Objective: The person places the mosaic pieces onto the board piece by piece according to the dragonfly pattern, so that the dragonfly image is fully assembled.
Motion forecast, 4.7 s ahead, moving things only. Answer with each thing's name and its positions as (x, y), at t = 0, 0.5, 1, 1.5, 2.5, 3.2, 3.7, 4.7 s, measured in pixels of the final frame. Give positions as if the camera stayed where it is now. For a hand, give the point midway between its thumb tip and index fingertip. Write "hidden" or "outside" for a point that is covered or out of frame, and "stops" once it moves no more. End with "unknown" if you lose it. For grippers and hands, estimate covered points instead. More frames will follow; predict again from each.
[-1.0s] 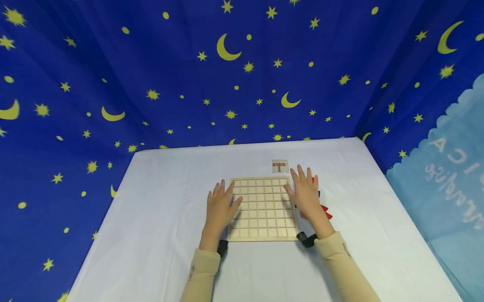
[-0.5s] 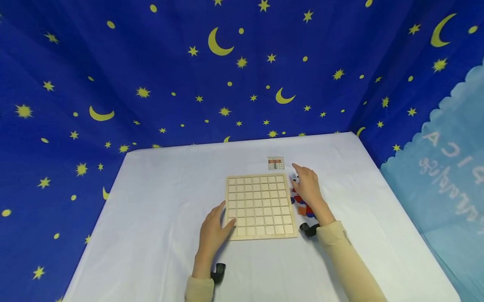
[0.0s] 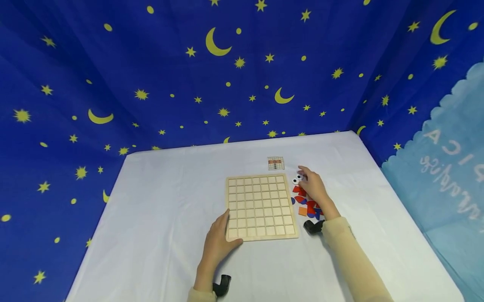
white eye tile: (299, 177) (299, 177) (300, 176) (299, 175) (273, 170) (252, 177) (246, 184) (248, 187)
right hand: (298, 174) (298, 174) (297, 174) (295, 174) (269, 170) (250, 176) (243, 184) (245, 187)

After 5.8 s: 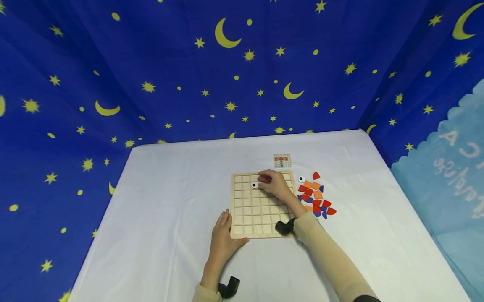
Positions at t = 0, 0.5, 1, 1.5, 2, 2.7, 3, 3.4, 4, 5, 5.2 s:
white eye tile: (301, 179) (301, 179) (301, 179) hidden hidden (301, 178) (302, 178) (298, 174) (284, 170) (263, 178) (263, 180)
right hand: (256, 180) (253, 182) (262, 177) (282, 171) (295, 173) (299, 177) (299, 176) (295, 173) (282, 167) (261, 176) (260, 177)

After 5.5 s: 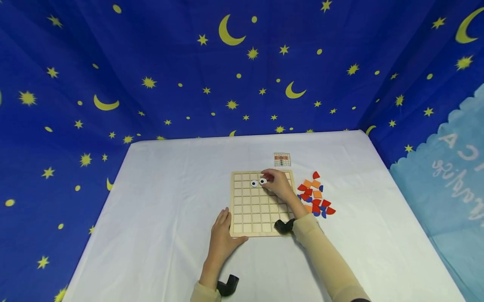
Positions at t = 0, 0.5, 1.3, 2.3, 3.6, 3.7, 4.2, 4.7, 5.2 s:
red quarter-circle tile: (316, 175) (316, 175) (316, 175) hidden (313, 176) (313, 176) (311, 175) (305, 174) (282, 175)
right hand: (260, 179) (259, 180) (266, 176) (299, 172) (314, 172) (313, 172) (310, 174) (305, 173) (282, 174)

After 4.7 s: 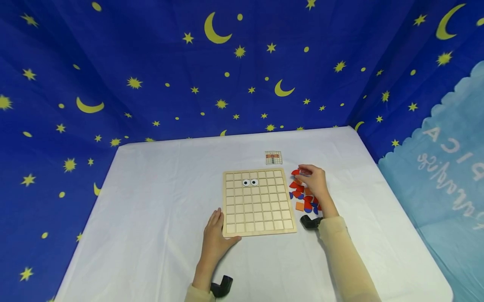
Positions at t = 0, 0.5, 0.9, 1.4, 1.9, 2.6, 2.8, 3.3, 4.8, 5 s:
red quarter-circle tile: (296, 172) (273, 174) (256, 182) (247, 190) stops
right hand: (295, 171) (273, 172) (256, 180) (246, 187) (245, 189) (249, 186) (253, 184) (269, 181) (298, 185) (299, 184)

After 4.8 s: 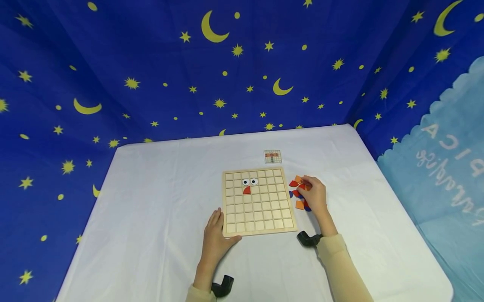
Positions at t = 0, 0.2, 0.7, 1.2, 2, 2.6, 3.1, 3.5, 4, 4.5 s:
red quarter-circle tile: (302, 186) (303, 185) (303, 184) (303, 184) (291, 185) (259, 194) (248, 198) stops
right hand: (298, 183) (298, 183) (301, 184) (300, 184) (288, 183) (258, 191) (246, 197) stops

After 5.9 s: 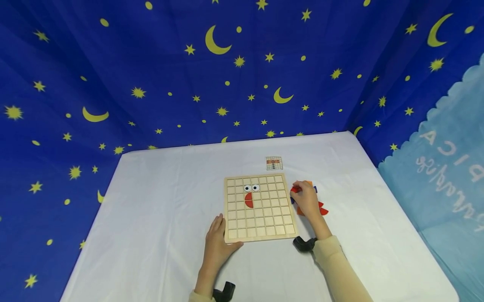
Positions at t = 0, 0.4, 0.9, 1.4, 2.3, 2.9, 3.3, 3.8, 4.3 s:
red quarter-circle tile: (295, 190) (294, 189) (295, 189) (293, 188) (293, 189) (285, 188) (262, 200) (256, 203) (255, 203)
right hand: (290, 189) (290, 188) (289, 187) (290, 187) (289, 187) (281, 188) (258, 198) (252, 200) (249, 202)

